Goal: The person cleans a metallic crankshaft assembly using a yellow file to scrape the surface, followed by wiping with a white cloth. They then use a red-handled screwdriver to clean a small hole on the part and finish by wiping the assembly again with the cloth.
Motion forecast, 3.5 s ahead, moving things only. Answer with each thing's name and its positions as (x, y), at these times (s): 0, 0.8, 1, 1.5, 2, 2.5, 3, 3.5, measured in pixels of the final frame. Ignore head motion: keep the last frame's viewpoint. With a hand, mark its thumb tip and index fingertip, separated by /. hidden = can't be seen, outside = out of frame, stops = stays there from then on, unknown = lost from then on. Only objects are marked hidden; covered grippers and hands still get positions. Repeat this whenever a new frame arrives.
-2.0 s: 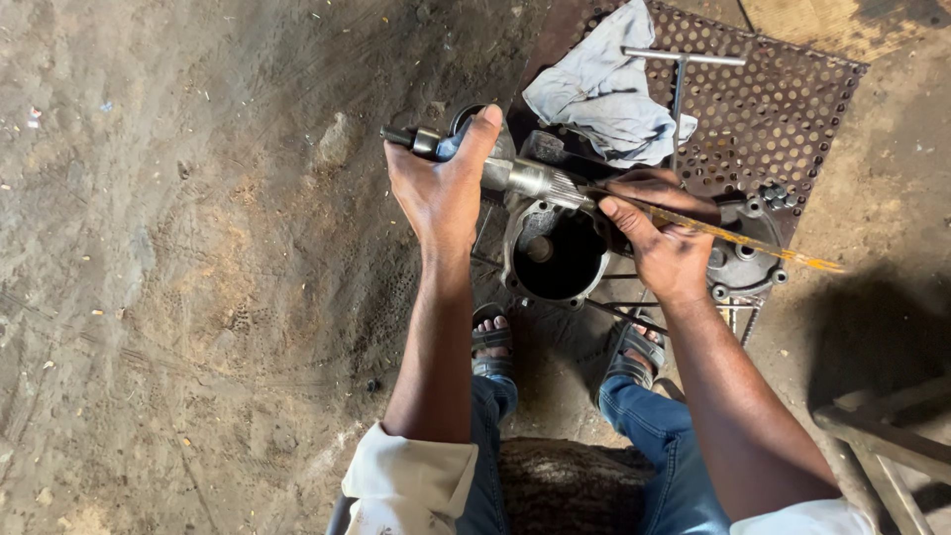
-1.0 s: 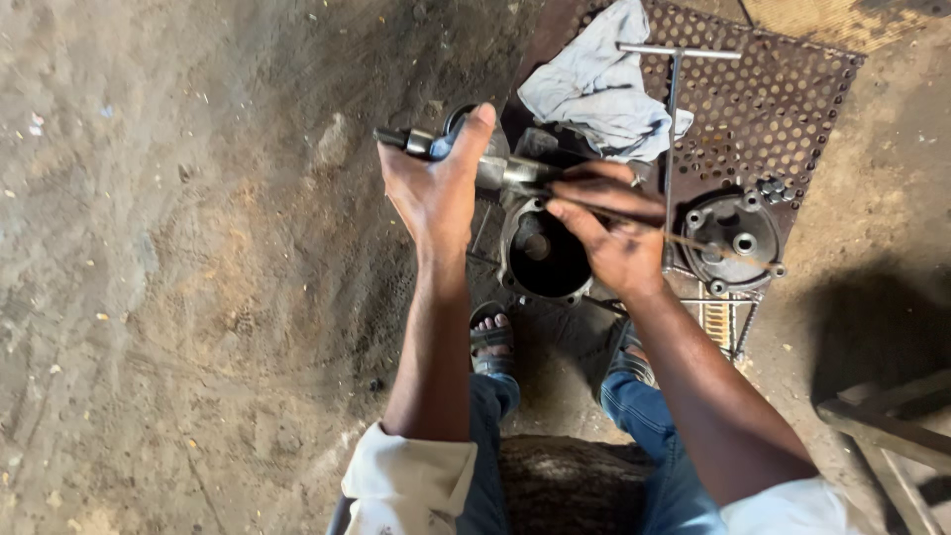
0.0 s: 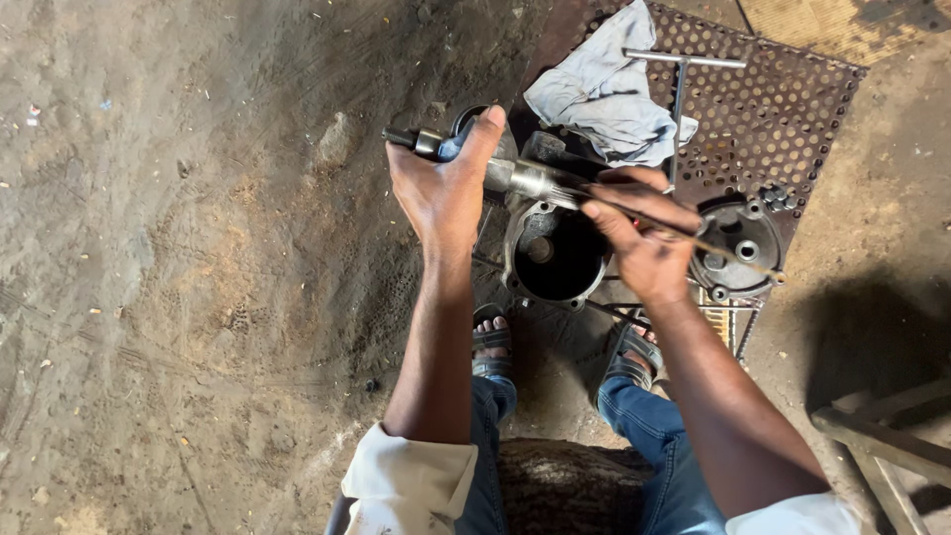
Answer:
flat yellow file blade: (661, 224) (681, 225) (668, 226) (658, 221) (655, 233) (636, 241) (789, 210) (689, 137)
left hand: (494, 113)/(443, 135) (493, 114)/(444, 136) (493, 113)/(445, 135) (491, 113)/(444, 138) (491, 114)/(442, 134) (487, 112)/(444, 133) (466, 140)/(433, 143) (447, 133)/(421, 141)
right hand: (588, 205)/(598, 187) (598, 204)/(608, 186) (590, 201)/(599, 184) (574, 203)/(582, 186) (580, 213)/(591, 196) (573, 215)/(581, 200) (688, 169)/(700, 162) (666, 209)/(683, 169)

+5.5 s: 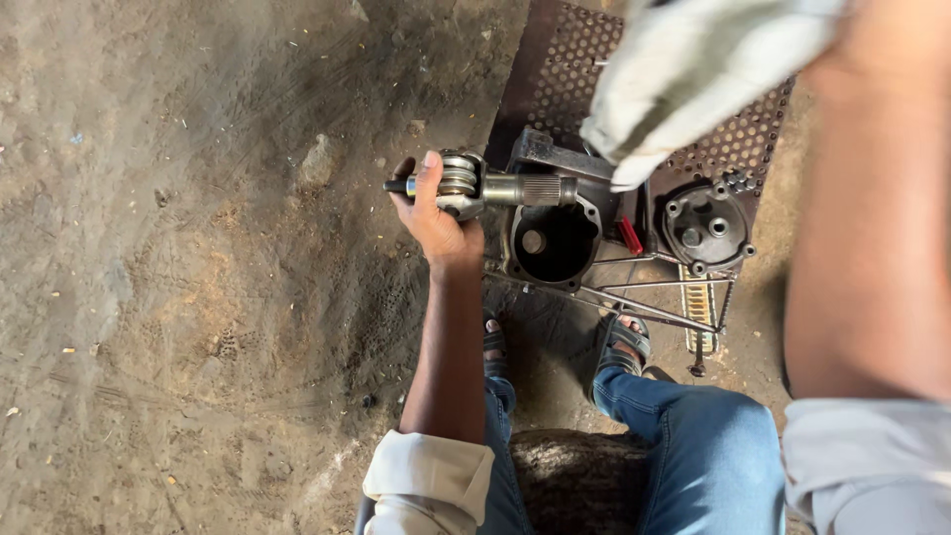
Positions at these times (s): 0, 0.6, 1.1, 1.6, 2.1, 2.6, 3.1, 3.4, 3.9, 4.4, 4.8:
metal splined shaft assembly: (480, 189) (493, 177) (534, 180) (472, 175) (457, 172) (456, 168) (497, 178) (546, 174) (522, 163) (534, 186) (457, 179)
white cloth rag: hidden (669, 170) (611, 261) (679, 147) (617, 225) (657, 189) (632, 209) (609, 206) (637, 194) (564, 255) (595, 210)
left hand: (429, 162)/(409, 158) (432, 144)/(416, 140) (480, 135)/(460, 122) (391, 139)/(374, 131) (377, 140)/(355, 122) (373, 141)/(352, 127) (432, 142)/(414, 129) (486, 152)/(467, 138) (466, 137)/(448, 109) (501, 217)/(476, 118) (411, 197)/(390, 106)

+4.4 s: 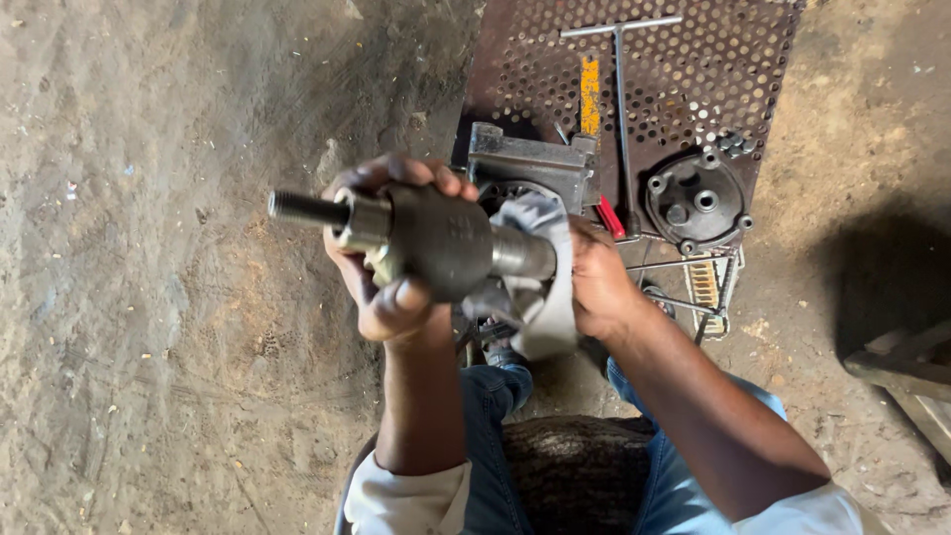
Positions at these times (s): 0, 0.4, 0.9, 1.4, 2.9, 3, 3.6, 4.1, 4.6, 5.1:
metal splined shaft assembly: (453, 242) (383, 234) (417, 215) (465, 247) (415, 206) (408, 201) (458, 191) (455, 199) (449, 199) (457, 199)
white cloth rag: (538, 279) (569, 230) (557, 252) (538, 289) (529, 277) (538, 266) (527, 264) (522, 261) (516, 262) (527, 255)
left hand: (415, 282)/(382, 177) (327, 266)/(304, 168) (372, 226)/(348, 162) (454, 289)/(406, 189) (327, 200)/(351, 149) (323, 194)/(347, 151) (402, 171)/(431, 158) (389, 189)/(425, 165) (379, 191)/(422, 172) (391, 187)/(429, 166)
right hand: (547, 235)/(527, 223) (585, 194)/(559, 181) (563, 246)/(550, 217) (570, 225)/(557, 217) (562, 220)/(531, 217) (561, 223)/(537, 212) (570, 229)/(555, 208) (553, 240)/(547, 213) (541, 245)/(538, 209) (552, 225)/(558, 221)

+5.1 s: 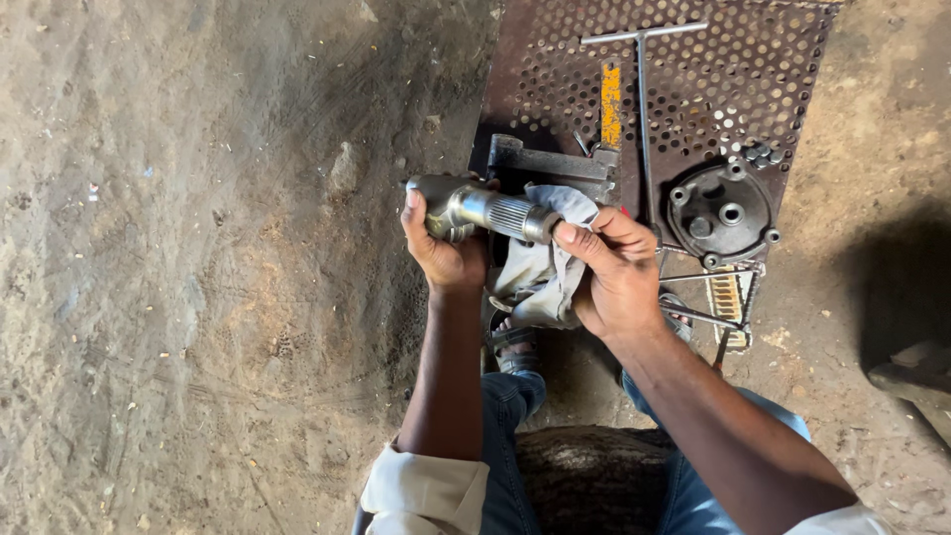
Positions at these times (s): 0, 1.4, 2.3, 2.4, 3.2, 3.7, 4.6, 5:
white cloth rag: (541, 263) (726, 102) (673, 133) stops
red-handled screwdriver: (624, 211) (624, 211) (738, 168) (758, 153) (616, 246) (574, 260) (542, 266) (545, 266)
left hand: (408, 195)/(445, 174) (396, 202)/(448, 193) stops
right hand: (567, 233)/(572, 229) (700, 149)/(693, 115) (737, 171)/(752, 161) (757, 169)/(776, 155) (652, 253)/(674, 207) (616, 243)/(681, 193) (612, 261)/(653, 215) (603, 282)/(643, 224)

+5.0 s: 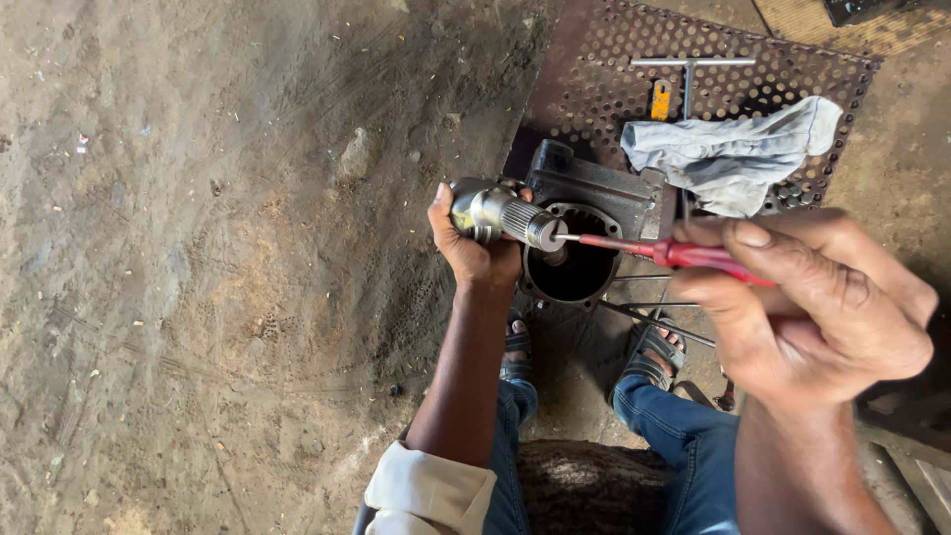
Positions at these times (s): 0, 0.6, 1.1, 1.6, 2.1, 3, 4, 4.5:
red-handled screwdriver: (673, 253) (682, 261) (728, 220) (708, 231) (706, 234) (693, 248) (684, 251) (829, 163)
right hand: (680, 283)/(738, 228) (666, 270)/(750, 222) (738, 204)/(836, 176) (700, 220)/(801, 209) (698, 227)/(800, 213) (679, 256)/(776, 193) (678, 283)/(769, 208) (823, 183)/(854, 178)

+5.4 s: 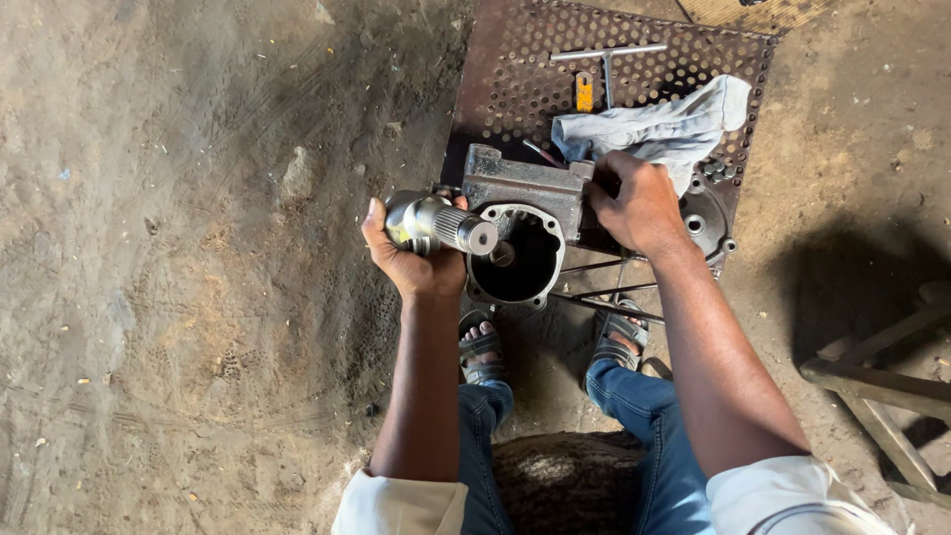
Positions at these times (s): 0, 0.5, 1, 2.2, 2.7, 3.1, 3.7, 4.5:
white cloth rag: (658, 129) (658, 129) (658, 129) (635, 128) (577, 228) (454, 234) (484, 243) (510, 249)
red-handled screwdriver: (565, 166) (601, 135) (550, 158) stops
left hand: (367, 204)/(407, 189) (366, 205)/(410, 190) (366, 204)/(409, 192) (370, 205)/(410, 191) (371, 205)/(422, 193) (371, 202)/(410, 193) (350, 226)/(376, 186) (347, 219)/(377, 188)
right hand: (592, 188)/(595, 178) (625, 139)/(631, 139) (630, 157)/(632, 145) (765, 98)/(757, 86) (673, 162)/(658, 165) (485, 246)/(487, 205) (514, 218)/(524, 219) (510, 239)/(516, 223)

